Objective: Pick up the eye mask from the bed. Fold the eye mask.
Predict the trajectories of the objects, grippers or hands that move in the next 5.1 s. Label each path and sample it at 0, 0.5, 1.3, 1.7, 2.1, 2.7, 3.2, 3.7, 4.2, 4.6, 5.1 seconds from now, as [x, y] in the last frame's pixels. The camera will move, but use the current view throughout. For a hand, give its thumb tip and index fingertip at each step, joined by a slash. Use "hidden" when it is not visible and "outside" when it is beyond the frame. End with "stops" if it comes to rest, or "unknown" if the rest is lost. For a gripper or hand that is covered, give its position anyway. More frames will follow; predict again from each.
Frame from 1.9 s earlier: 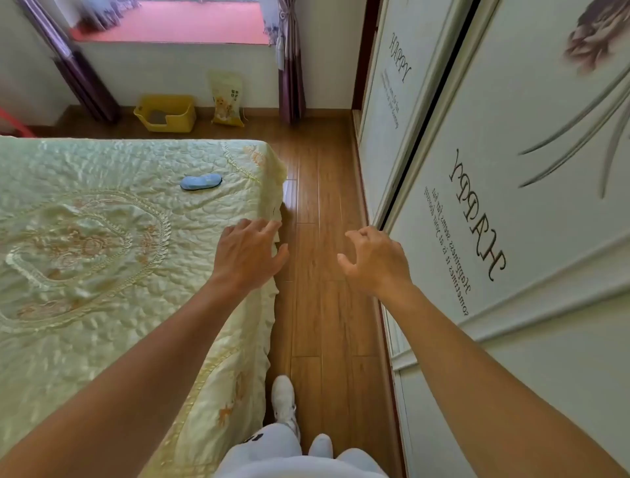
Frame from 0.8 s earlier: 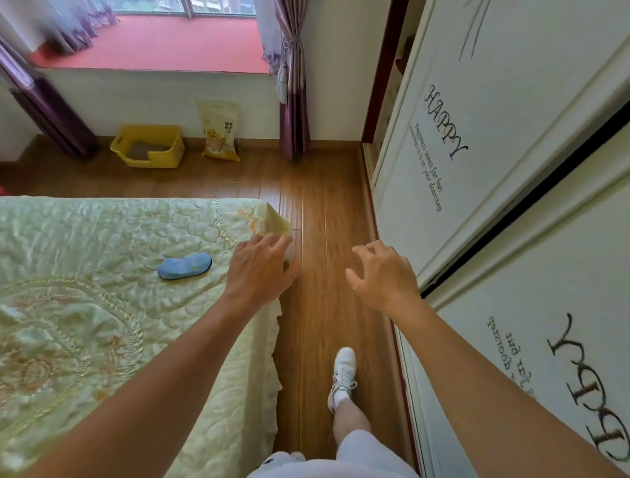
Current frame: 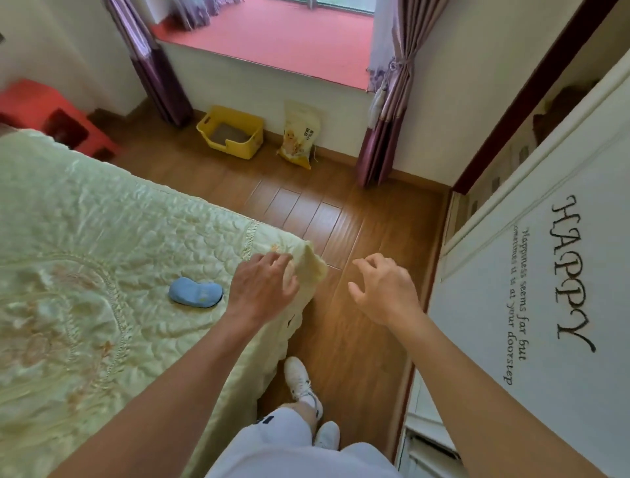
light blue eye mask with black lining: [195, 293] [195, 293] [195, 293] [195, 293] [191, 292] [142, 249] [108, 221] [89, 212] [100, 218] [94, 217] [100, 233]
left hand: [295, 279]/[288, 260] [213, 245]/[203, 238] [196, 297]/[184, 293] [199, 315]/[192, 292] [190, 297]/[194, 293] [133, 249]/[139, 247] [121, 216]/[122, 219] [103, 210]/[109, 212] [79, 215]/[95, 203] [86, 205]/[94, 212] [97, 224]/[99, 229]
right hand: [348, 281]/[354, 263] [245, 235]/[243, 218] [218, 277]/[205, 272] [223, 284]/[204, 286] [215, 288]/[207, 291] [122, 238]/[122, 245] [76, 208]/[75, 214] [68, 200]/[50, 196] [123, 195]/[84, 213] [116, 187]/[73, 192] [105, 209]/[107, 218]

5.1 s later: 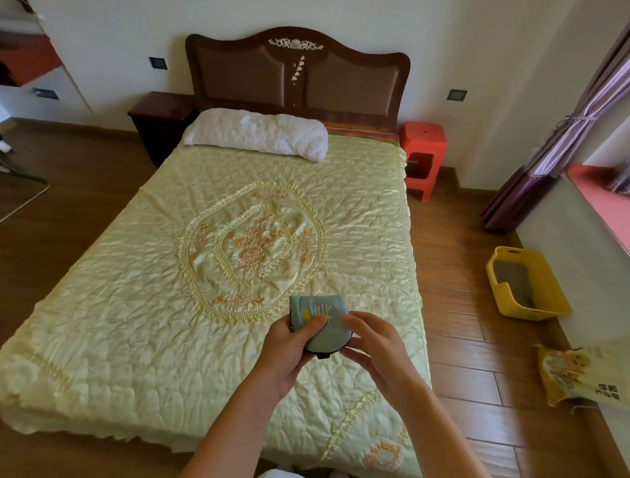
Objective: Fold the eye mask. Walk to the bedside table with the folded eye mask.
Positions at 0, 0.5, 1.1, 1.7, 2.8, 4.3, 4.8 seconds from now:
light blue eye mask with black lining: [321, 321] [255, 346] outside outside outside outside outside
left hand: [326, 321]/[325, 316] [264, 339]/[263, 333] outside outside outside outside outside
right hand: [344, 319]/[337, 319] [285, 334]/[276, 338] outside outside outside outside outside

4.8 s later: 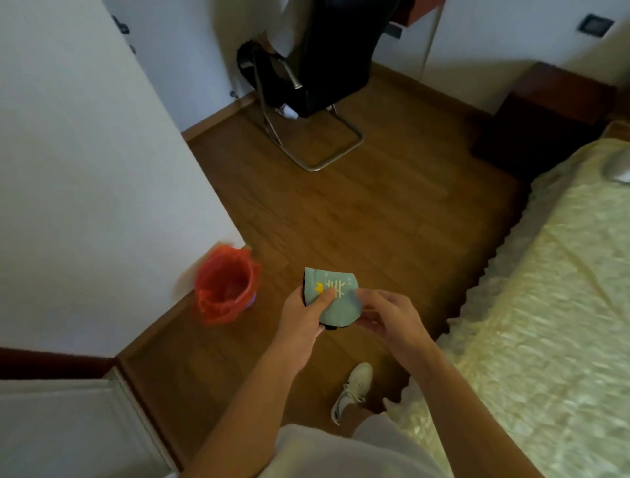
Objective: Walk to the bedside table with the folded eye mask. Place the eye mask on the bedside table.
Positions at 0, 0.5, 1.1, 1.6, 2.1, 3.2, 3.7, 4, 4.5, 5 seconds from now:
light blue eye mask with black lining: [332, 297] [438, 192] [476, 107] [522, 74] [607, 36] outside outside outside [617, 27] [574, 71]
left hand: [334, 293]/[327, 281] [443, 186]/[434, 181] [481, 100]/[476, 104] [527, 68]/[523, 73] [612, 32]/[607, 36] outside outside outside [621, 23]/[615, 30] [577, 69]/[573, 70]
right hand: [355, 292]/[350, 299] [463, 187]/[450, 198] [496, 103]/[486, 116] [538, 74]/[527, 85] [627, 32]/[613, 46] outside outside outside [629, 27]/[625, 32] [587, 78]/[586, 82]

